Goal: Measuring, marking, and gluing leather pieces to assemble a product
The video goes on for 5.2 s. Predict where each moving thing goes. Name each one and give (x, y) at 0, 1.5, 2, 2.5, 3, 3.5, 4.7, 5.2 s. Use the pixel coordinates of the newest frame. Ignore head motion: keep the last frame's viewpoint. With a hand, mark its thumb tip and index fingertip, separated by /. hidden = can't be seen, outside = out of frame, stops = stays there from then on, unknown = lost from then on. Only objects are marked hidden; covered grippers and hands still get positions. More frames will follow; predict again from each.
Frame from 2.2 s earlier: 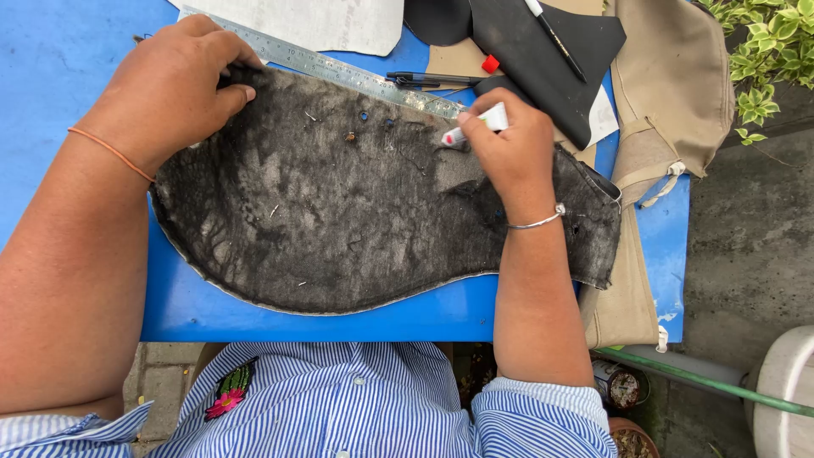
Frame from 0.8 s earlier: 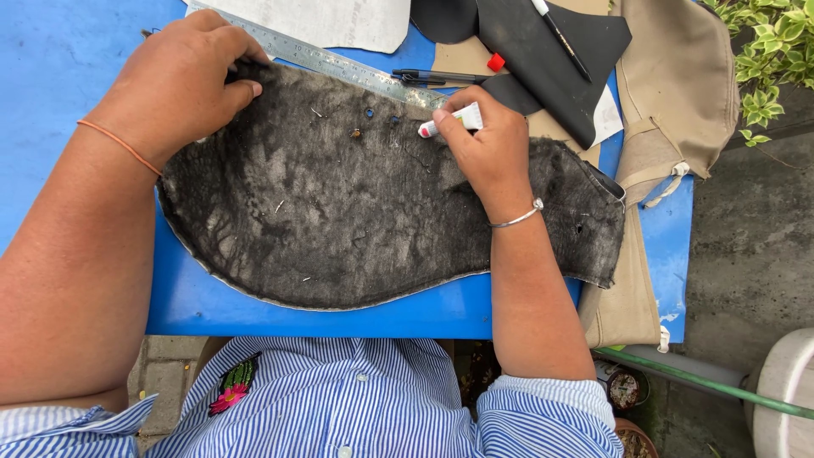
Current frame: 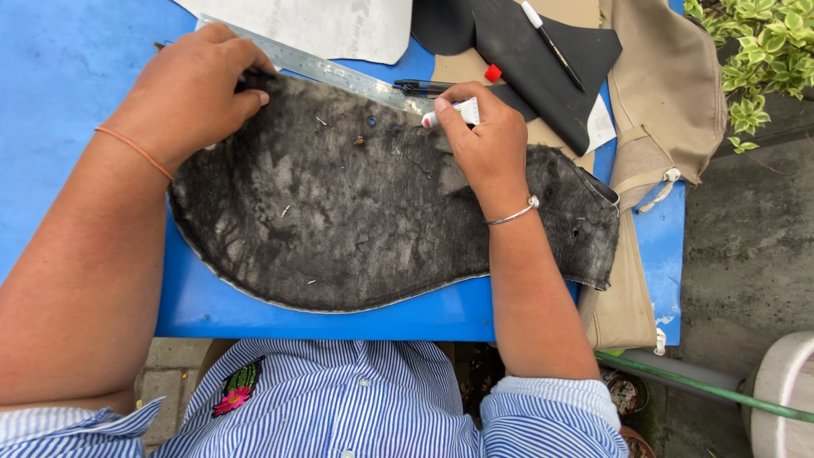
small white glue tube: (453, 114) (407, 90) (394, 103) (401, 81) (388, 103) (385, 109) (417, 98) (417, 103)
right hand: (440, 104)/(442, 112) (392, 75)/(406, 91) (378, 91)/(395, 102) (385, 69)/(391, 76) (373, 96)/(377, 94) (360, 113)/(369, 108) (403, 96)/(413, 108) (407, 103)/(414, 100)

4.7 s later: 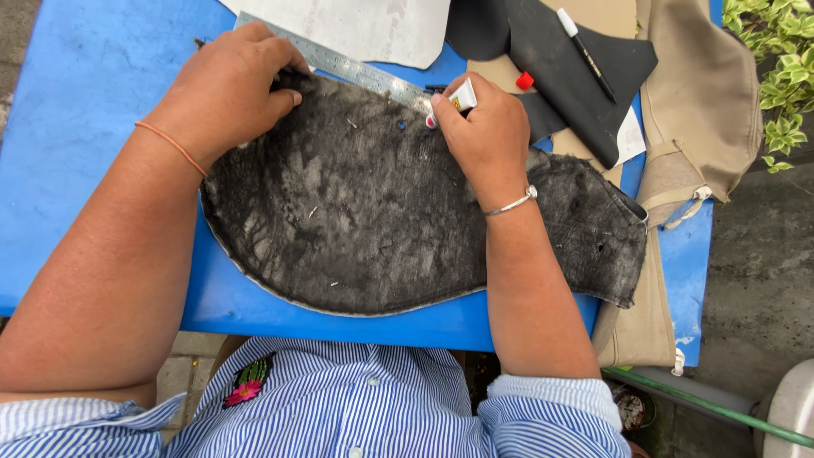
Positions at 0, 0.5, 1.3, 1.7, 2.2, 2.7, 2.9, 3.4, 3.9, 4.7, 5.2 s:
small white glue tube: (453, 103) (454, 108) (470, 115) (482, 110) (490, 116) (514, 116) (498, 114) (518, 120) (530, 123) (531, 120) (513, 121)
right hand: (439, 100)/(448, 113) (443, 108)/(450, 105) (460, 111)/(467, 115) (474, 106)/(482, 111) (484, 112)/(490, 115) (507, 112)/(513, 119) (488, 110)/(496, 113) (512, 116)/(515, 119) (524, 120)/(527, 125) (522, 115)/(525, 118) (501, 117)/(507, 121)

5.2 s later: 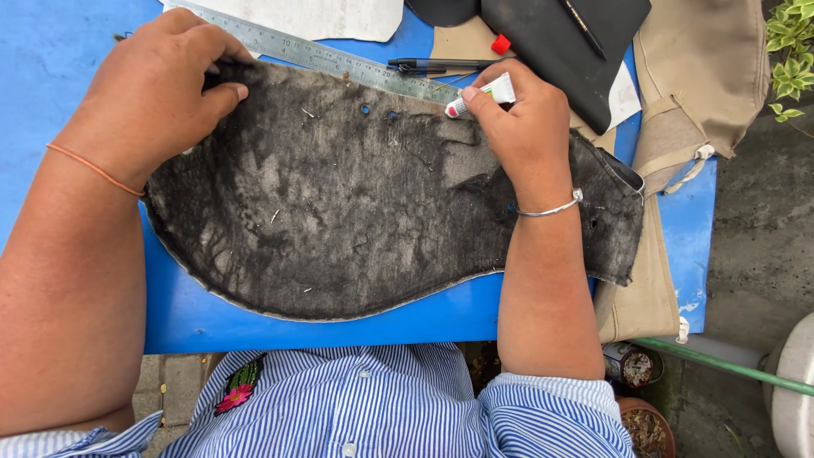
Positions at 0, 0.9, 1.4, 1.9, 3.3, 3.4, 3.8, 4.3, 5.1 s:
small white glue tube: (482, 97) (491, 101) (487, 106) (507, 104) (495, 107) (501, 106) (510, 108) (533, 105) (529, 108)
right hand: (469, 94)/(476, 97) (481, 98)/(487, 97) (471, 106)/(476, 107) (495, 104)/(500, 105) (477, 106)/(485, 106) (486, 111)/(491, 107) (498, 108)/(501, 109) (523, 106)/(526, 107) (521, 110)/(521, 112)

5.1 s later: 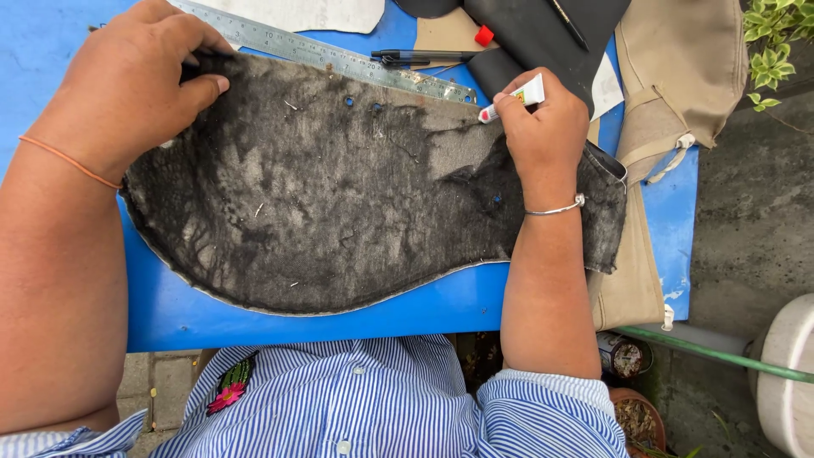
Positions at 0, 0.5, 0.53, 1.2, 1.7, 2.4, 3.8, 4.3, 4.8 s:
small white glue tube: (514, 99) (491, 103) (490, 104) (505, 99) (513, 101) (506, 102) (333, 54) (368, 64) (358, 58)
left hand: (215, 87)/(224, 49) (217, 89)/(226, 51) (217, 88)/(225, 52) (215, 87)/(224, 49) (217, 85)/(224, 51) (216, 88)/(223, 51) (192, 70)/(193, 33) (193, 70)/(197, 31) (197, 69)/(200, 33)
right hand: (506, 101)/(507, 103) (479, 107)/(481, 106) (482, 106)/(485, 106) (495, 97)/(497, 97) (501, 103)/(504, 102) (492, 103)/(493, 101) (319, 61)/(329, 62) (362, 69)/(367, 71) (346, 59)/(351, 62)

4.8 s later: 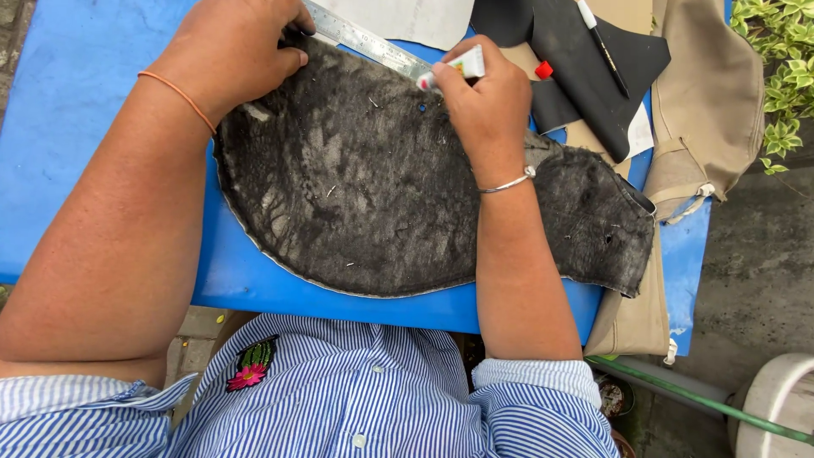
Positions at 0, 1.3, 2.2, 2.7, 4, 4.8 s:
small white glue tube: (453, 70) (454, 78) (471, 82) (459, 78) (459, 81) (488, 80)
right hand: (442, 69)/(446, 73) (448, 80)/(453, 85) (471, 85)/(474, 89) (447, 79)/(453, 81) (447, 84)/(455, 85) (483, 84)/(485, 85)

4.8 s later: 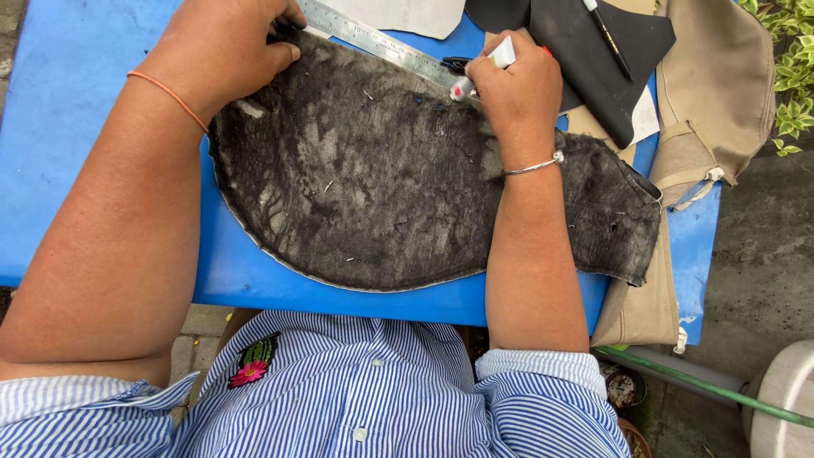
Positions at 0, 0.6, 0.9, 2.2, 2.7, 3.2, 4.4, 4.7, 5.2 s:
small white glue tube: (485, 67) (446, 61) (357, 26) (325, 21) (327, 11) (267, 14) outside outside (255, 2)
left hand: (287, 55)/(295, 25) (281, 45)/(288, 16) (277, 47)/(281, 15) (251, 40)/(243, 16) (247, 20)/(231, 4) (214, 7)/outside (215, 7)/outside outside outside
right hand: (479, 72)/(482, 73) (443, 69)/(442, 71) (346, 40)/(351, 35) (320, 31)/(322, 28) (312, 13)/(319, 16) (247, 13)/(253, 8) outside outside (240, 8)/(253, 10)

